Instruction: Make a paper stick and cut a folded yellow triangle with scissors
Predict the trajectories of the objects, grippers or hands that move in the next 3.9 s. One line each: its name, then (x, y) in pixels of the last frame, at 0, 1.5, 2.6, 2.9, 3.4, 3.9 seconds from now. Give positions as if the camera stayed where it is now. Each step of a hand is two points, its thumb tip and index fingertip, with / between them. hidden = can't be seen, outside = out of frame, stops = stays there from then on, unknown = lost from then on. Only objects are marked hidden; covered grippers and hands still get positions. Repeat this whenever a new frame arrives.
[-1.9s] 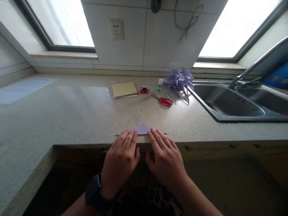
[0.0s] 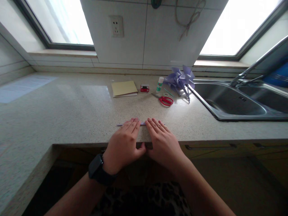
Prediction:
purple rolled paper stick: (143, 124) (142, 123) (145, 124) (145, 123) (142, 113) (138, 102)
left hand: (142, 143)/(141, 122) (145, 136)/(142, 119) (141, 125)/(140, 128) (142, 125)/(140, 128) (145, 109)/(144, 114) (139, 99)/(139, 102)
right hand: (148, 144)/(146, 122) (146, 145)/(145, 119) (150, 127)/(149, 125) (149, 122)/(150, 124) (169, 86)/(168, 86) unknown

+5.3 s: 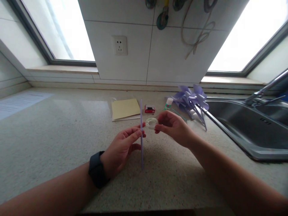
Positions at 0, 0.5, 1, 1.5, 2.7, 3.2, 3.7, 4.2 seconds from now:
clear tape roll: (152, 124) (148, 130) (148, 129) (148, 132) (150, 133) (152, 134) stops
left hand: (143, 131)/(146, 127) (143, 131)/(147, 131) (143, 131)/(146, 131) (142, 131)/(144, 134) (144, 133)/(143, 136) (147, 136)/(145, 138) stops
right hand: (155, 127)/(160, 122) (151, 135)/(156, 128) (151, 133)/(157, 129) (150, 137)/(153, 128) (154, 138)/(151, 139) (155, 137)/(156, 145) stops

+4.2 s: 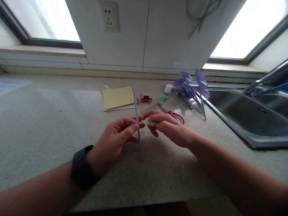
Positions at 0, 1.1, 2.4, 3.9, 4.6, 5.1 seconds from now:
clear tape roll: (148, 123) (149, 125) (148, 126) (147, 128) (147, 127) (144, 127)
right hand: (153, 127)/(151, 135) (154, 129)/(152, 134) (153, 131)/(156, 137) (155, 132)/(155, 138) (153, 130)/(151, 138) (145, 129)/(150, 138)

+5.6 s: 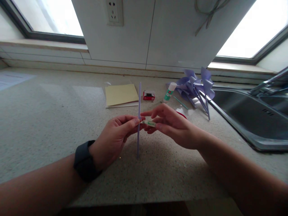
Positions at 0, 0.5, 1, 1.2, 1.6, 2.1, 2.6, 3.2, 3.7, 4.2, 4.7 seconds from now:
purple rolled paper stick: (139, 121) (139, 122) (142, 123) (142, 125) (145, 128) (140, 123) (136, 120) (138, 120) (142, 121) (144, 119) (145, 119)
clear tape roll: (149, 123) (148, 124) (148, 124) (149, 128) (151, 131) (148, 125) (144, 119) (148, 120) (155, 121) stops
left hand: (142, 120)/(143, 121) (141, 119)/(142, 121) (144, 122)/(144, 125) (145, 123)/(145, 126) (147, 128)/(147, 131) (142, 122)/(141, 125) (138, 117)/(138, 121) (141, 119)/(138, 123) (144, 121)/(144, 123) (145, 122)/(144, 125) (146, 122)/(145, 125)
right hand: (155, 126)/(151, 120) (155, 129)/(150, 123) (152, 126)/(154, 120) (153, 126)/(152, 122) (157, 130)/(154, 130) (161, 125)/(161, 126) (155, 120)/(159, 106) (153, 123)/(152, 126) (155, 125)/(158, 131) (149, 121)/(159, 132) (146, 121)/(157, 131)

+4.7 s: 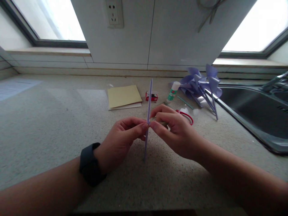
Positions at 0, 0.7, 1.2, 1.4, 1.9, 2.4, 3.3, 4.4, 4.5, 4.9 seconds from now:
left hand: (149, 125)/(148, 127) (149, 125)/(151, 125) (150, 126)/(150, 129) (149, 126)/(151, 130) (150, 124)/(154, 127) (154, 129)/(154, 127) (154, 129)/(156, 127) (154, 127)/(156, 130) (155, 130)/(154, 129) (152, 126)/(154, 126)
right hand: (149, 123)/(161, 134) (150, 122)/(164, 133) (153, 124)/(160, 135) (151, 124)/(156, 134) (150, 123)/(159, 132) (151, 123)/(159, 133) (150, 122)/(158, 134) (152, 122)/(150, 125) (153, 121)/(151, 123) (155, 120)/(148, 120)

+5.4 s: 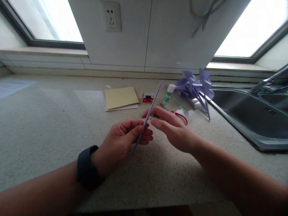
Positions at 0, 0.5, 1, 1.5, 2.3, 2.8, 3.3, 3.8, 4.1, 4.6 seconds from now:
purple rolled paper stick: (147, 119) (146, 118) (149, 121) (147, 125) (143, 130) (141, 127) (139, 129) (141, 131) (141, 133) (139, 129)
clear tape roll: (153, 118) (153, 117) (156, 118) (155, 120) (150, 123) (149, 125) (151, 127) (148, 132) (146, 134) (145, 133)
red-handled scissors: (178, 116) (178, 116) (178, 116) (178, 116) (178, 116) (178, 116) (178, 116) (178, 116) (178, 116) (182, 121)
left hand: (146, 125)/(150, 126) (145, 125)/(150, 128) (149, 130)/(153, 135) (147, 125)/(144, 125) (146, 126)/(147, 123) (145, 125)/(144, 126) (144, 125)/(142, 127) (145, 129)/(146, 130) (146, 131)/(147, 132) (144, 128)/(146, 129)
right hand: (150, 120)/(144, 120) (152, 118)/(147, 122) (149, 121)/(145, 122) (147, 125)/(147, 127) (148, 128)/(148, 121) (147, 128)/(147, 123) (146, 130)/(148, 130) (148, 130)/(150, 131) (173, 114)/(177, 115) (181, 119)/(183, 120)

